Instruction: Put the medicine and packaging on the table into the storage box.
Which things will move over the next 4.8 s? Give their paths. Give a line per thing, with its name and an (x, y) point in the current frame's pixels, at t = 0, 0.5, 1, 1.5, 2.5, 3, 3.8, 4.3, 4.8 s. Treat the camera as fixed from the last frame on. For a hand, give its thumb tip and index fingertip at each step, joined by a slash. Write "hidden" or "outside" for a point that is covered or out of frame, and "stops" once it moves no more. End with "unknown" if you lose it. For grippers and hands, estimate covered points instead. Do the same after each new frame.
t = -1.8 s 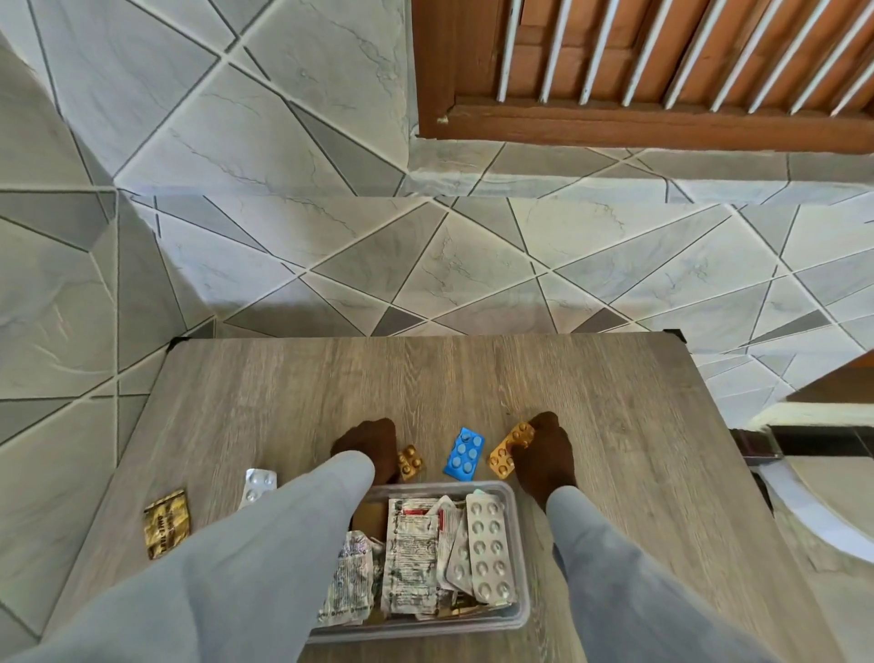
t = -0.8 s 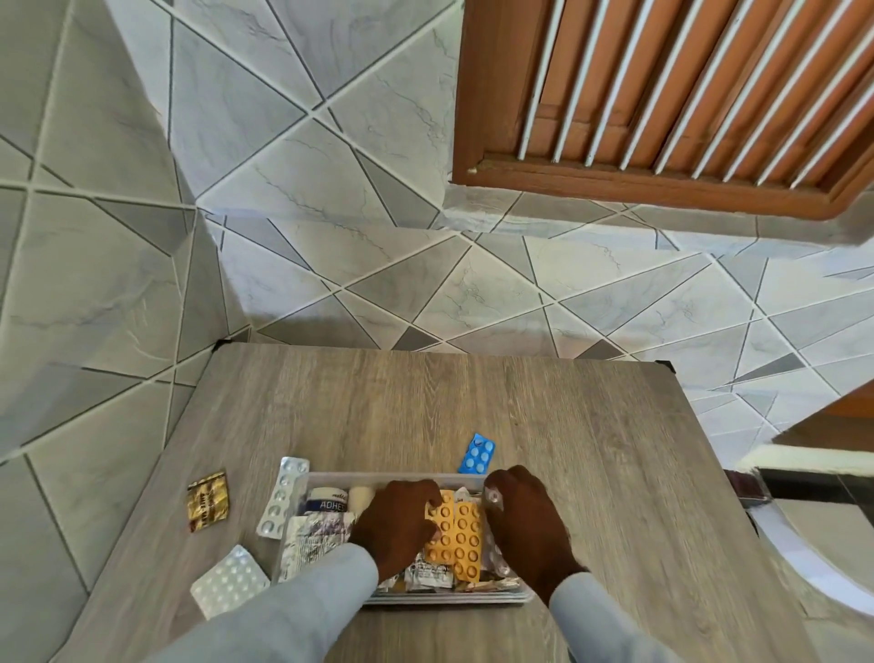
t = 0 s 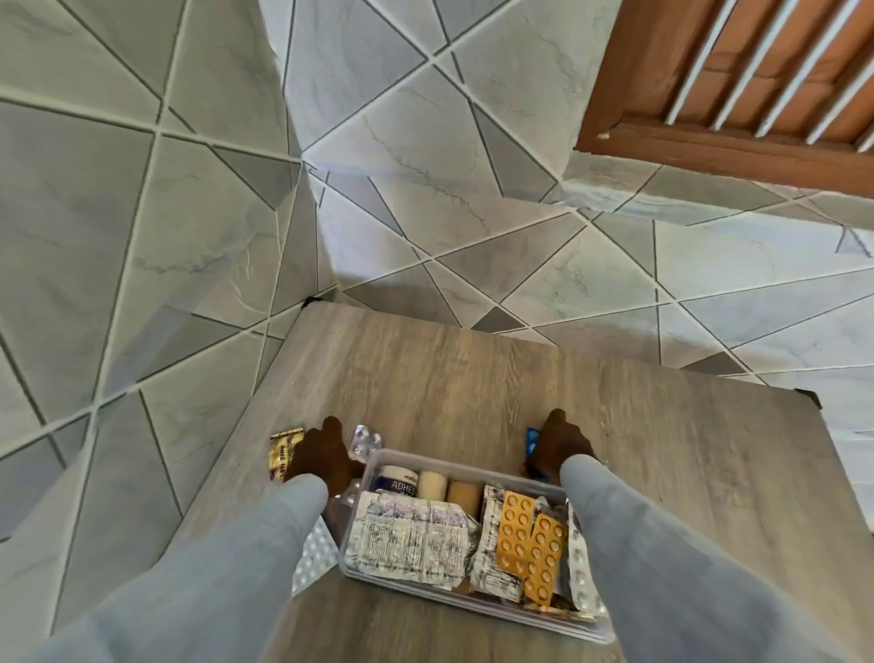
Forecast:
blue blister pack: (533, 446) (523, 434) (538, 458) (547, 566) (542, 552) stops
long silver blister pack: (359, 457) (360, 449) (393, 434) (518, 538) (505, 538) stops
wide white blister pack: (311, 556) (311, 556) (311, 556) (311, 556) (294, 552) (241, 547) (347, 497) (423, 493) (426, 499)
gold foil medicine packet: (285, 452) (285, 452) (285, 452) (285, 452) (285, 452) (277, 457) (492, 497) (493, 505) (476, 509)
left hand: (364, 467)/(336, 433) (366, 462)/(339, 441) (388, 440)/(381, 426) (504, 536)/(514, 523) (306, 578)/(290, 503) (237, 575)/(238, 503) (335, 503)/(332, 440) (416, 493)/(396, 460) (425, 513)/(413, 486)
right hand: (524, 466)/(553, 425) (513, 460)/(538, 420) (538, 471)/(554, 482) (555, 591)/(558, 570) (299, 467)/(309, 431) (284, 479)/(281, 430) (514, 496)/(521, 486) (521, 521)/(515, 518) (488, 517)/(491, 495)

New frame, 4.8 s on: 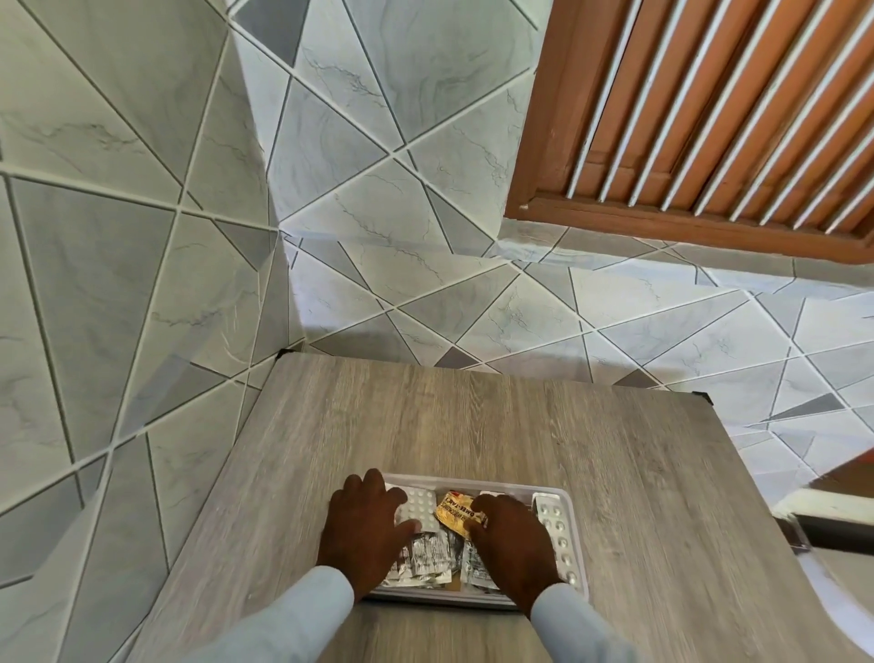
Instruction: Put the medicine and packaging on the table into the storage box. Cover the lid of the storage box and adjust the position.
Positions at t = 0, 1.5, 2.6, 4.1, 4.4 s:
wide white blister pack: (414, 510) (532, 457) hidden hidden hidden
gold foil medicine packet: (459, 513) (587, 468) hidden hidden hidden
clear plastic storage box: (462, 543) (597, 496) (468, 559) (475, 573) (473, 576)
dark grey box lid: hidden (432, 541) (404, 490) (471, 524) (470, 536)
left hand: (417, 518)/(402, 498) (330, 538)/(320, 551) (509, 474)/(500, 480) (362, 513)/(361, 492) (354, 537)/(349, 508)
right hand: (470, 512)/(470, 496) (720, 524)/(707, 526) (478, 502)/(488, 455) (585, 520)/(573, 495) (584, 518)/(576, 493)

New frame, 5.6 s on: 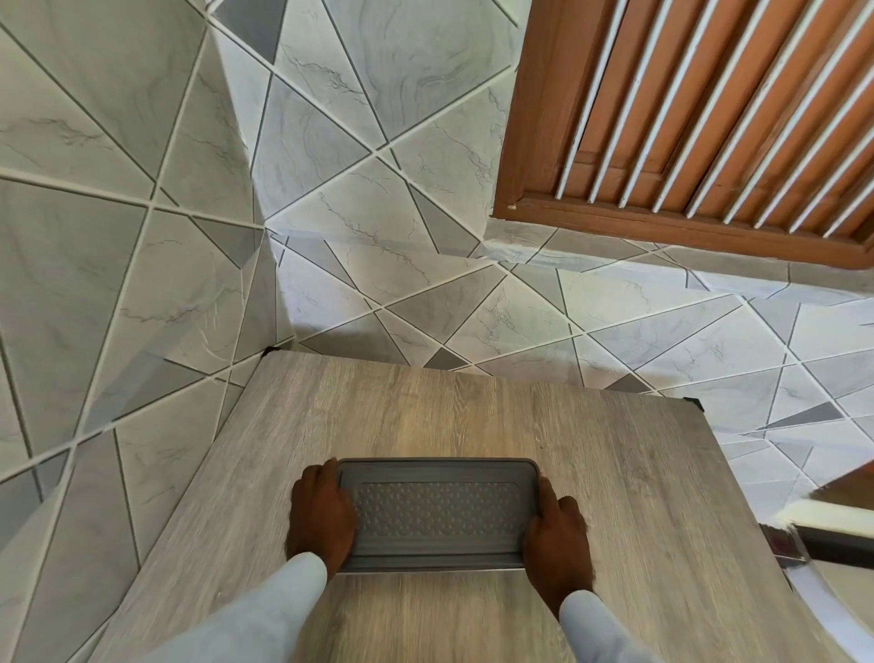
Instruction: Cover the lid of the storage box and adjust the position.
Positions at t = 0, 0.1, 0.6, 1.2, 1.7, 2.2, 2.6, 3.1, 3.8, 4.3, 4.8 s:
left hand: (335, 489)/(332, 460) (336, 485)/(332, 456) (341, 479)/(334, 446) (348, 481)/(341, 444) (431, 501)/(415, 448) (452, 495)/(436, 446) (468, 490)/(464, 445) (470, 503)/(460, 460) (392, 484)/(369, 441) (393, 488)/(370, 440) (318, 512)/(322, 494)
right hand: (540, 513)/(541, 472) (538, 510)/(542, 470) (520, 495)/(537, 462) (518, 490)/(534, 464) (487, 495)/(507, 454) (475, 493)/(500, 453) (476, 491)/(494, 448) (479, 492)/(498, 450) (490, 490)/(513, 458) (489, 491)/(515, 454) (544, 533)/(522, 552)

